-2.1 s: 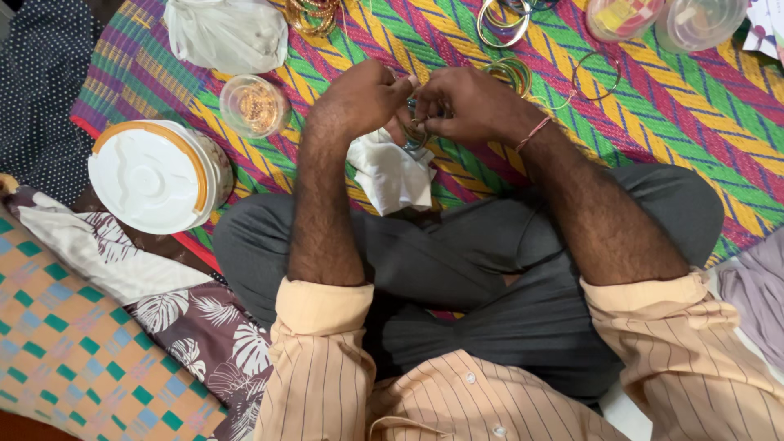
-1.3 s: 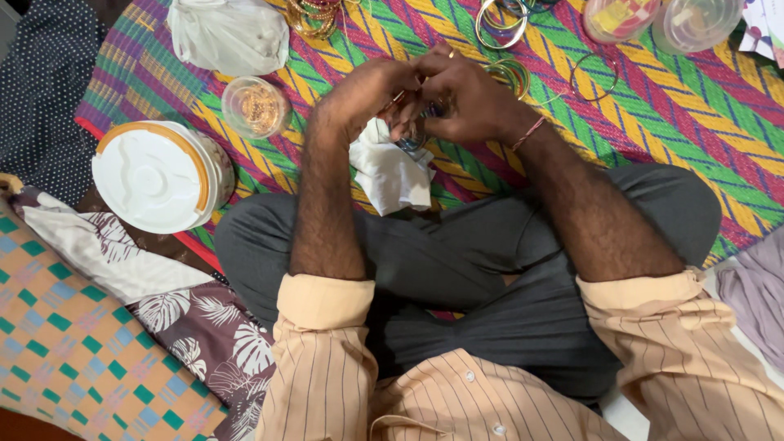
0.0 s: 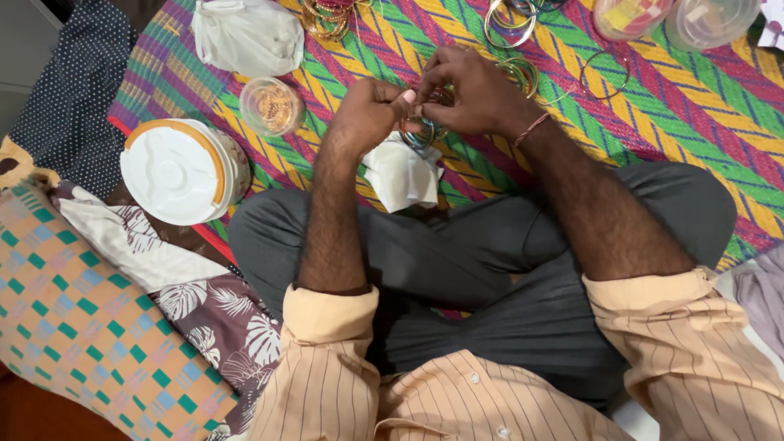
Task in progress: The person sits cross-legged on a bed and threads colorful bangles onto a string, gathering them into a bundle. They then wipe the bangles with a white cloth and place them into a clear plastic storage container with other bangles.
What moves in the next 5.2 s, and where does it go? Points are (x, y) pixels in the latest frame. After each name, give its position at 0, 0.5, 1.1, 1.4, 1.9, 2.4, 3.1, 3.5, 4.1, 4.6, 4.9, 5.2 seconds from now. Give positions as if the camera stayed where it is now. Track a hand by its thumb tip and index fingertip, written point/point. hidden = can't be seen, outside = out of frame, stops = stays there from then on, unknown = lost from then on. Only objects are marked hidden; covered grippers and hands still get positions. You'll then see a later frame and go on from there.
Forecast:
bundle of colorful bangles on a string: (429, 120) (430, 120) (429, 118) (426, 120) (455, 100) (455, 98) (438, 97) (422, 96) (415, 101) (432, 120) (438, 115) (438, 113)
left hand: (414, 93)/(416, 111) (414, 110)/(420, 98) (401, 117)/(384, 117) (396, 118)/(387, 116) (397, 120)/(383, 114) (394, 109)/(375, 105) (381, 77)/(367, 79) (381, 63)/(374, 70) (421, 85)/(429, 91) (431, 80)/(429, 93) (441, 83)/(440, 91) (450, 83)/(445, 86)
right hand: (425, 113)/(426, 98) (428, 108)/(429, 93) (423, 117)/(424, 105) (414, 124)/(417, 113) (555, 98)/(559, 76) (526, 100)/(537, 97) (527, 66)/(537, 67) (491, 63)/(503, 62) (424, 65)/(442, 61) (483, 68)/(489, 59) (478, 44)/(482, 37) (458, 31)/(469, 28)

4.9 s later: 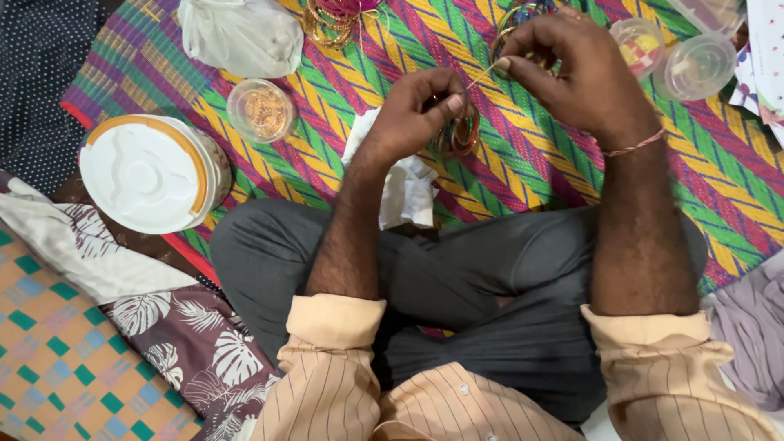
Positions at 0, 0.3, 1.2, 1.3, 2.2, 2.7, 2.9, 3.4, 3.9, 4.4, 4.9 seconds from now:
bundle of colorful bangles on a string: (458, 130) (459, 127) (452, 124) (451, 121) (464, 125) (470, 118) (471, 118) (471, 118) (470, 131) stops
thin dark red bangle: (600, 110) (600, 110) (600, 110) (600, 110) (600, 110) (600, 110) (600, 110) (549, 110) (489, 111) (483, 109) (483, 112)
left hand: (462, 99)/(459, 107) (472, 100)/(466, 103) (456, 81)/(455, 93) (451, 75)/(464, 82) (474, 110)/(470, 109) (482, 123)/(475, 124) (483, 125)/(474, 125) (481, 125)/(473, 124) (479, 122)/(471, 116) stops
right hand: (510, 67)/(515, 61) (493, 52)/(504, 51) (474, 116)/(478, 103) (474, 105)/(476, 98) (534, 91)/(542, 89) (609, 76)/(618, 68) (592, 115)/(621, 97) (576, 113)/(604, 92) (504, 125)/(503, 117) (488, 131)/(489, 119) (495, 110)/(492, 94)

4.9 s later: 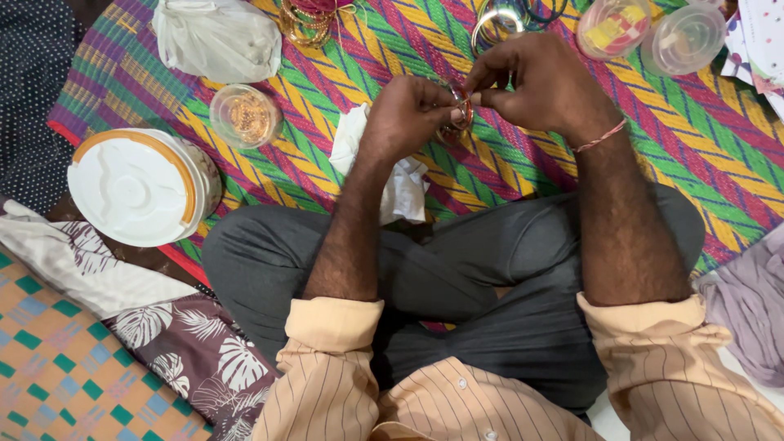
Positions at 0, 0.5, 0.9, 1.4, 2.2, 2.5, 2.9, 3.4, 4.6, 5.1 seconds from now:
shiny metallic bangles: (497, 31) (497, 31) (497, 31) (497, 31) (492, 25) (491, 26) (491, 22) (444, 100) stops
left hand: (460, 116)/(459, 110) (446, 91)/(448, 80) (443, 96)/(444, 99) (448, 107)/(445, 106) (448, 109)/(442, 106) (447, 109)/(441, 105) (447, 104)/(442, 101) (446, 104)/(443, 104) (445, 100)/(445, 102) (443, 101)/(439, 102)
right hand: (475, 103)/(472, 86) (450, 89)/(448, 72) (471, 69)/(470, 46) (505, 72)/(508, 42) (499, 54)/(498, 50) (511, 31)/(515, 28) (512, 30)/(509, 30) (468, 109)/(462, 103) (456, 106)/(454, 95) (468, 96)/(475, 85)

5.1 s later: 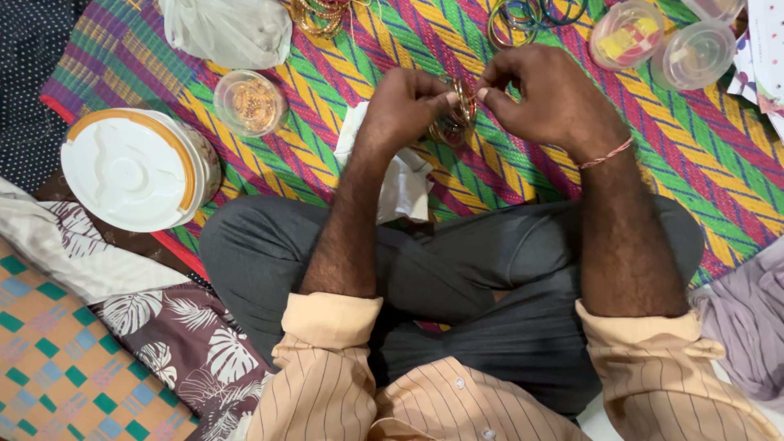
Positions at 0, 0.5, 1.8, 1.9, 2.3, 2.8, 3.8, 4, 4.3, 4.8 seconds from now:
purple bangles: hidden hidden (508, 24) (508, 24) (504, 22) (454, 95) (461, 99) (463, 105) hidden hidden
left hand: (457, 99)/(452, 101) (452, 89)/(457, 81) (462, 106)/(457, 105) (462, 105)/(457, 105) (459, 99)/(454, 99) (455, 93)/(454, 93) (459, 94)/(459, 96) (450, 84)/(449, 88) (449, 81)/(456, 74) (454, 96)/(452, 99)
right hand: (485, 95)/(492, 85) (473, 92)/(482, 82) (523, 34)/(529, 25) (517, 34)/(523, 29) (519, 21)/(527, 23) (463, 118)/(465, 101) (465, 100)/(464, 86) (483, 91)/(465, 83) (465, 87)/(467, 67) (499, 61)/(499, 47)

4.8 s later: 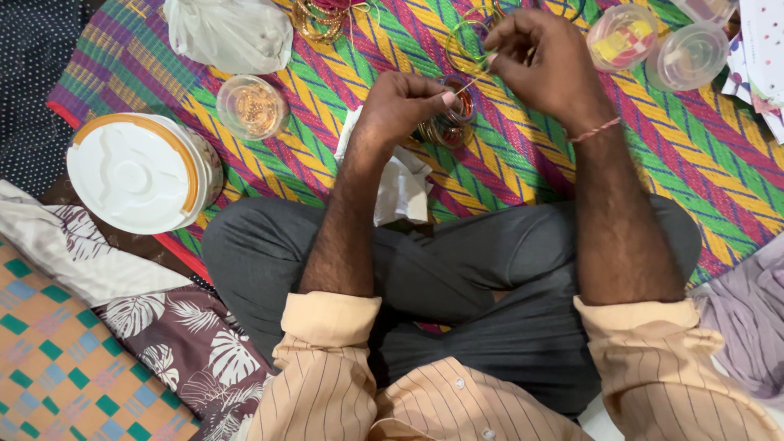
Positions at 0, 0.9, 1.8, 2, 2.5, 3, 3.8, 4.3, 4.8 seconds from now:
thin olive green bangle: (469, 45) (479, 37) (452, 98) (455, 100) (453, 104) hidden hidden hidden hidden
thin yellow-green bangle: (483, 31) (483, 31) (483, 31) (483, 31) (483, 31) (483, 31) (484, 23) (444, 99) (457, 99)
left hand: (450, 99)/(449, 102) (450, 92)/(452, 94) (453, 98)/(453, 99) (453, 98)/(453, 101) (446, 88)/(453, 79) (454, 104)/(451, 104) stops
right hand: (494, 64)/(494, 50) (483, 62)/(490, 53) (469, 104)/(469, 95) (473, 99)/(468, 78) (464, 84)/(464, 65) (500, 86)/(487, 78) (490, 54)/(498, 51) (458, 126)/(456, 112) (468, 103)/(467, 92)

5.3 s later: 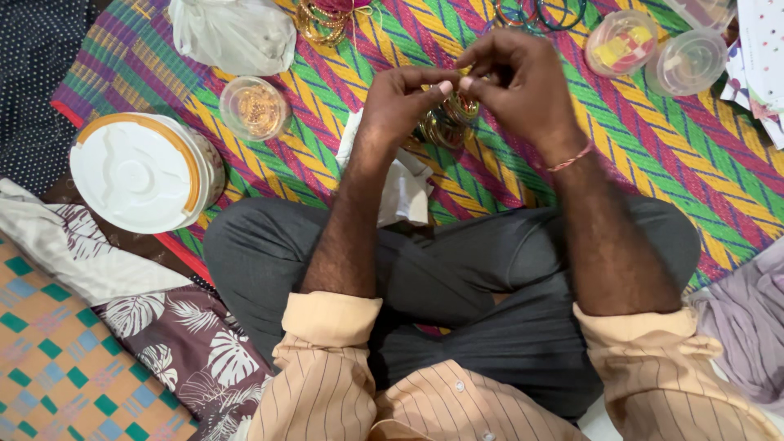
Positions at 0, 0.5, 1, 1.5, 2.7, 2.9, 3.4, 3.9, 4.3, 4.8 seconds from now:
dark teal bangles: (561, 10) (561, 10) (560, 10) (530, 26) (458, 100) (459, 99) (459, 95) stops
left hand: (449, 87)/(452, 78) (452, 92)/(452, 91) (455, 93)/(454, 91) (454, 94)/(453, 93) (454, 100)/(456, 101) (454, 102)/(453, 103) (444, 81)/(444, 81) (448, 92)/(454, 82) (453, 95)/(453, 78) (457, 93)/(455, 86)
right hand: (462, 83)/(465, 68) (542, 30)/(539, 17) (544, 42)/(552, 33) (532, 43)/(546, 42) (474, 101)/(472, 89) (474, 98)/(475, 82) (481, 83)/(480, 67) (469, 83)/(476, 68) (475, 74)/(487, 58) (503, 66)/(509, 51)

